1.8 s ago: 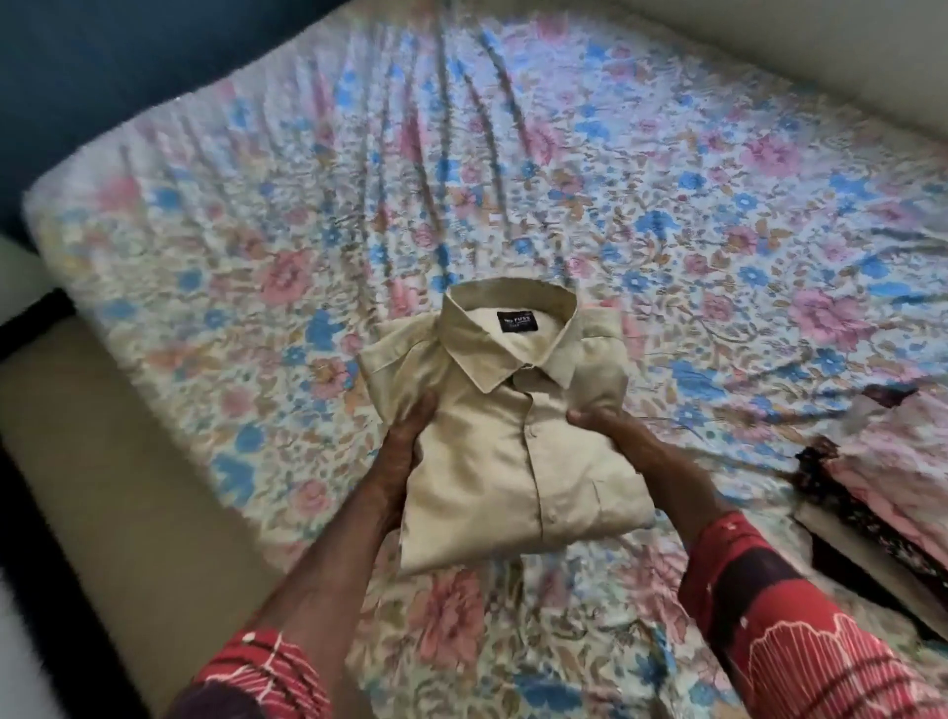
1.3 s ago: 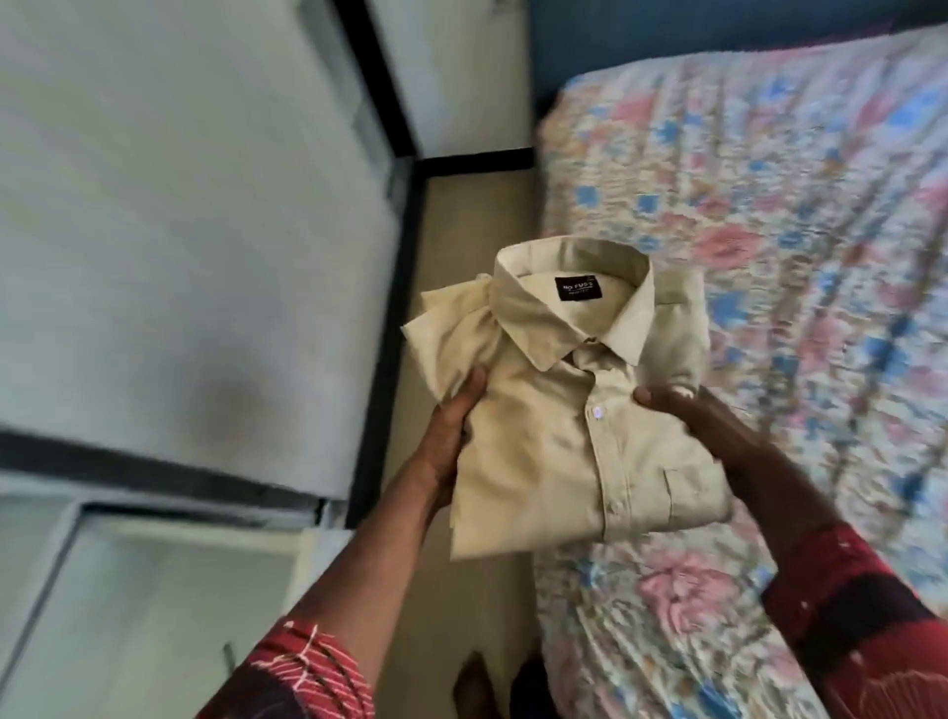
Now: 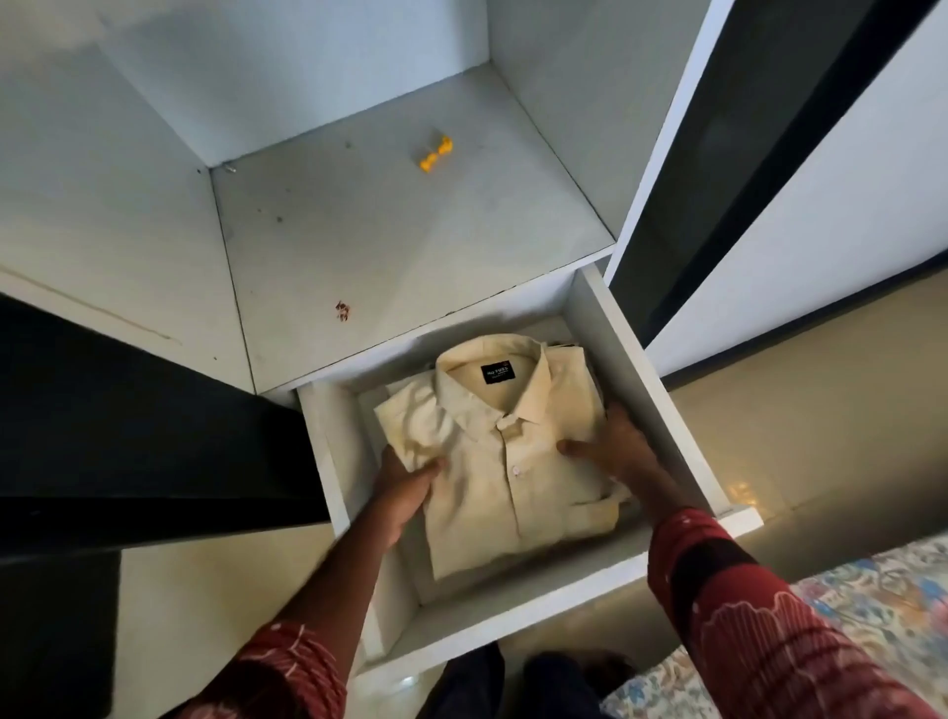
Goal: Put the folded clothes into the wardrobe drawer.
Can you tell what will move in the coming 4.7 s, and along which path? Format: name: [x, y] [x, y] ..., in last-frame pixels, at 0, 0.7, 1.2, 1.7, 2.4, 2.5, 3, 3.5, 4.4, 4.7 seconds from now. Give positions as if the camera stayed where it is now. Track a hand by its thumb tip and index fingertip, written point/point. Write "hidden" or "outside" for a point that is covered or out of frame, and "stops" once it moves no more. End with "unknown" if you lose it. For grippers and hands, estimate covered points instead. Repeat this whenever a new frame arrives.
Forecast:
white drawer with metal handle: [560, 600] [560, 600] [560, 600] [550, 570] [474, 416] [467, 396] [448, 362] [448, 371] stops
left hand: [449, 456]/[422, 454] [534, 600]/[507, 543] [557, 673]/[536, 617] [558, 590]/[536, 581] [454, 459]/[456, 416] [445, 443]/[447, 398] [435, 409]/[433, 361] [470, 451]/[462, 407] [481, 436]/[473, 396] [489, 437]/[470, 397]
right hand: [554, 445]/[601, 404] [579, 564]/[560, 534] [569, 669]/[555, 603] [550, 600]/[551, 564] [497, 463]/[481, 408] [485, 437]/[472, 391] [475, 395]/[457, 351] [496, 434]/[478, 397] [496, 414]/[486, 401] [495, 433]/[484, 403]

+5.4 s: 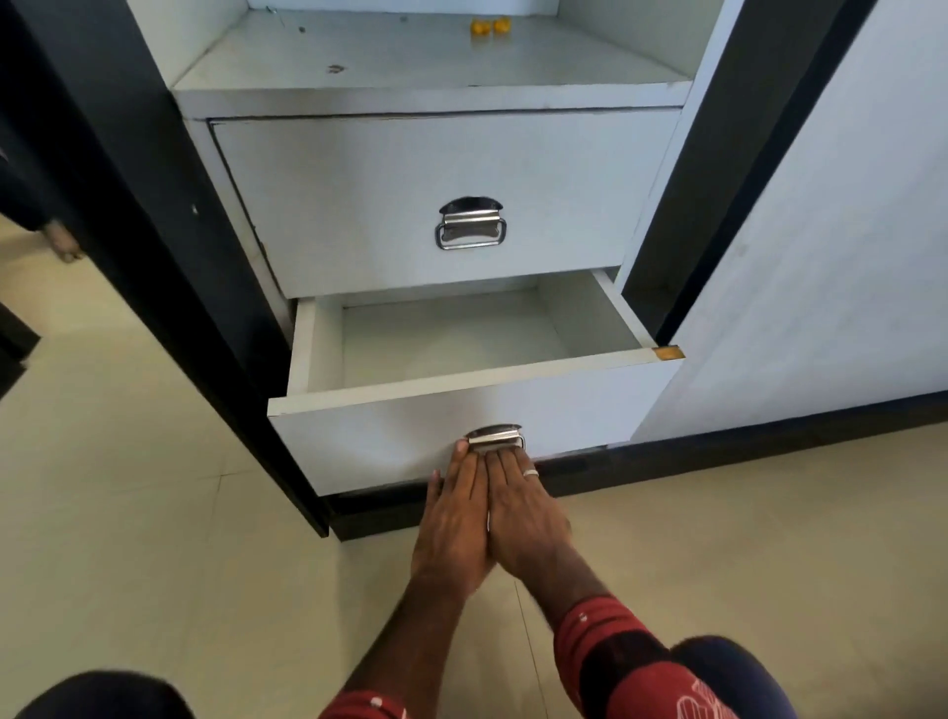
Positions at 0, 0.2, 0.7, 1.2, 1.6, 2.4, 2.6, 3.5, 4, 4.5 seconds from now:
white drawer with orange corner tape: [481, 422] [492, 464] [512, 546] [505, 536] [644, 501] stops
left hand: [508, 520]/[481, 442] [491, 575]/[484, 490] [503, 694]/[507, 586] [524, 691]/[502, 593] [496, 667]/[542, 577] unknown
right hand: [485, 502]/[484, 442] [502, 554]/[500, 482] [523, 671]/[523, 581] [497, 646]/[510, 568] [542, 659]/[547, 593] unknown

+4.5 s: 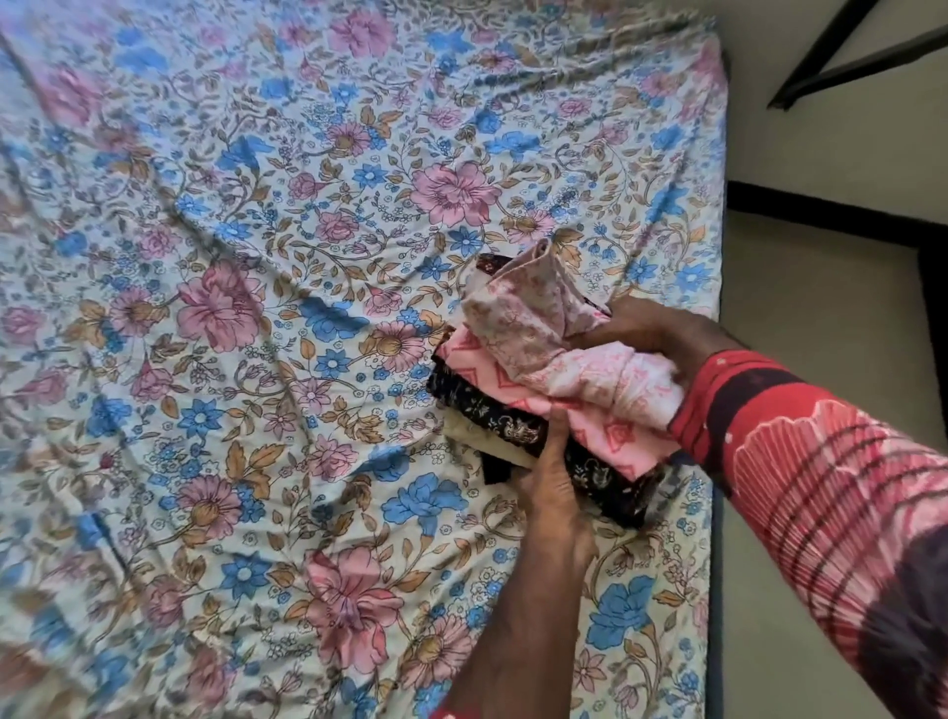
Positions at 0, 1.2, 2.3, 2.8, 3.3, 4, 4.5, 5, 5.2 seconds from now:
stack of folded pink and dark clothes: [560, 383] outside hidden outside outside outside stops
left hand: [571, 408]/[550, 448] outside unknown
right hand: [562, 345]/[592, 347] outside unknown

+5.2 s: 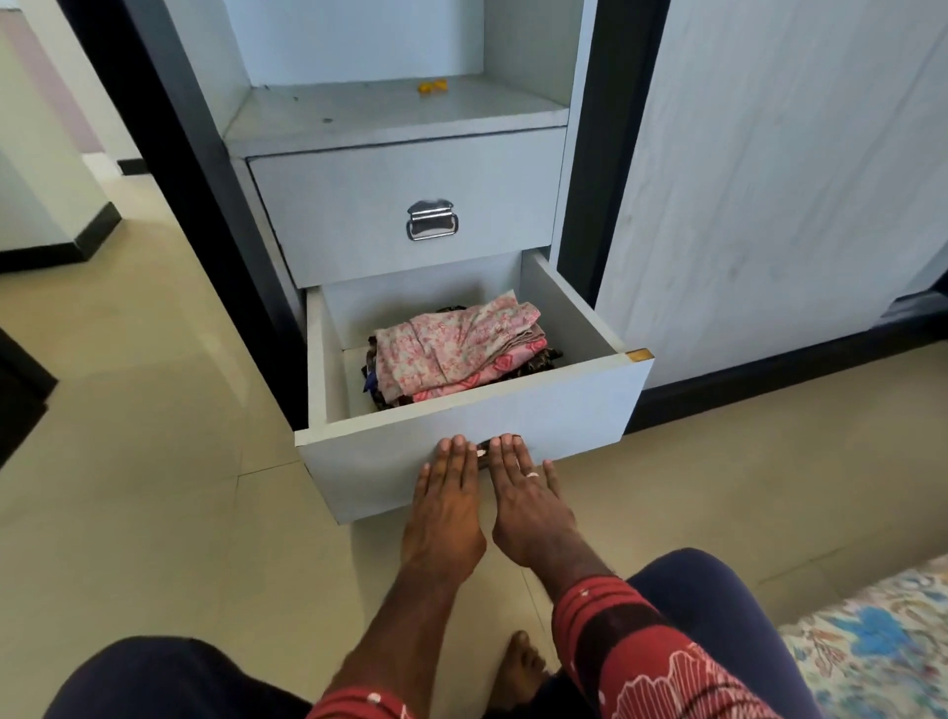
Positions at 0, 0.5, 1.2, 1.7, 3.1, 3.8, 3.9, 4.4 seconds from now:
white drawer with orange corner tape: [480, 433] [451, 368] [429, 312] [413, 292] stops
light wood sliding wardrobe door: [778, 185] [778, 185] [778, 185] [778, 185] outside outside outside outside
left hand: [463, 501]/[460, 432] [435, 425]/[433, 362] [415, 366]/[413, 307] [427, 312]/[439, 273] outside outside outside outside
right hand: [504, 497]/[498, 433] [483, 423]/[467, 365] [440, 363]/[443, 311] [462, 309]/[453, 301] outside outside outside outside

